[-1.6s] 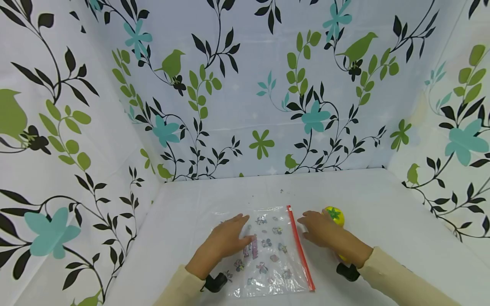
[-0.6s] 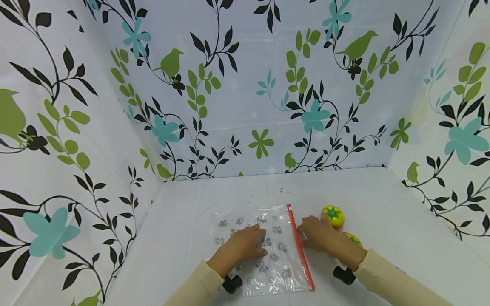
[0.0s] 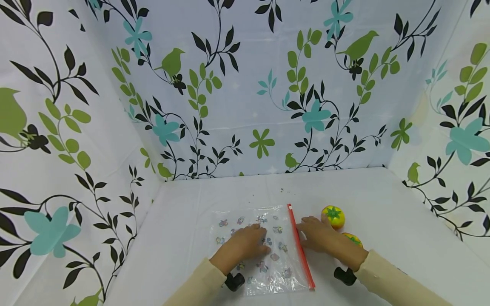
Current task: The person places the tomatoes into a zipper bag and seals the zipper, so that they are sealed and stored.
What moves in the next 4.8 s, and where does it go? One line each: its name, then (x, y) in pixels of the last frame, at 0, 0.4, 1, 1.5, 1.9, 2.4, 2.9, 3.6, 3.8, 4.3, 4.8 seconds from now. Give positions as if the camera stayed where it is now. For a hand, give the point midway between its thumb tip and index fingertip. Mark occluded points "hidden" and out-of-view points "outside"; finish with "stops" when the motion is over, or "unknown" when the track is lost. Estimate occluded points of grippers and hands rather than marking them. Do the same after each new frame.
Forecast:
left hand: (264, 241) (275, 235) (281, 232) (277, 236) (274, 237) (267, 242) (260, 241) (257, 237) stops
right hand: (294, 236) (292, 239) (292, 240) (291, 240) (290, 239) (289, 239) (289, 239) (287, 236) (286, 234) (293, 222) (315, 218)

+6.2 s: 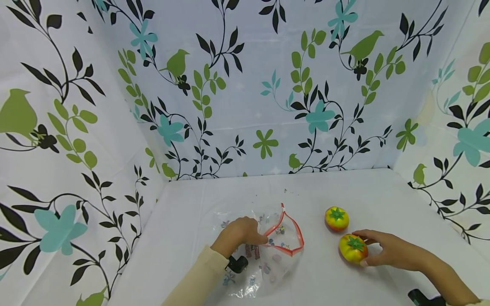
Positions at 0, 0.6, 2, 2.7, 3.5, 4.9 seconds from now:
yellow-red tomato: (353, 248) (351, 249) (291, 233) (282, 237) (277, 233) (269, 227)
right hand: (353, 247) (350, 247) (290, 233) (281, 238) (281, 240) (267, 246)

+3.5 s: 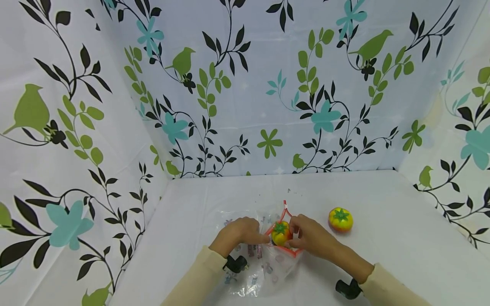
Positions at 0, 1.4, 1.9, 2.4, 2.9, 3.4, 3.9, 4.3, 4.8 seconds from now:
yellow-red tomato: (281, 233) (273, 226) stops
right hand: (284, 239) (270, 245) (271, 245) (275, 244) (290, 226) (318, 209) (333, 213) (338, 219) (339, 221)

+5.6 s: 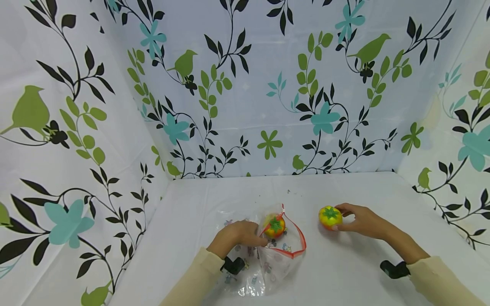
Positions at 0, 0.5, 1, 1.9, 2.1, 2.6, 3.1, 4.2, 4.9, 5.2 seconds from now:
yellow-red tomato: (331, 218) (317, 218) (305, 223) (288, 239) (286, 239) (283, 244) (280, 246) stops
left hand: (258, 241) (258, 241) (258, 241) (258, 241) (258, 242) (257, 241) (258, 241) (259, 223) (278, 210) (271, 211)
right hand: (328, 219) (314, 219) (303, 223) (287, 238) (285, 240) (282, 244) (279, 246) (298, 250) (292, 275) (293, 271)

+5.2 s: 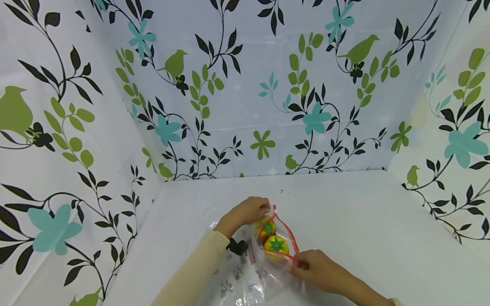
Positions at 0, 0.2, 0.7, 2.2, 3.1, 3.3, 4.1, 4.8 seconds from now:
clear zipper bag with red seal: (255, 261) (254, 262) (259, 259) (260, 252) (264, 260) stops
yellow-red tomato: (265, 229) (260, 227) (251, 222) (246, 226) (250, 256) (251, 257) (249, 255) (249, 254)
yellow-red tomato: (276, 248) (276, 245) (274, 242) (272, 236) (276, 250) stops
left hand: (265, 211) (256, 210) (233, 208) (214, 212) (217, 222) (218, 223) (218, 210) (220, 209)
right hand: (287, 271) (292, 262) (303, 238) (305, 216) (302, 215) (303, 216) (298, 213) (241, 205)

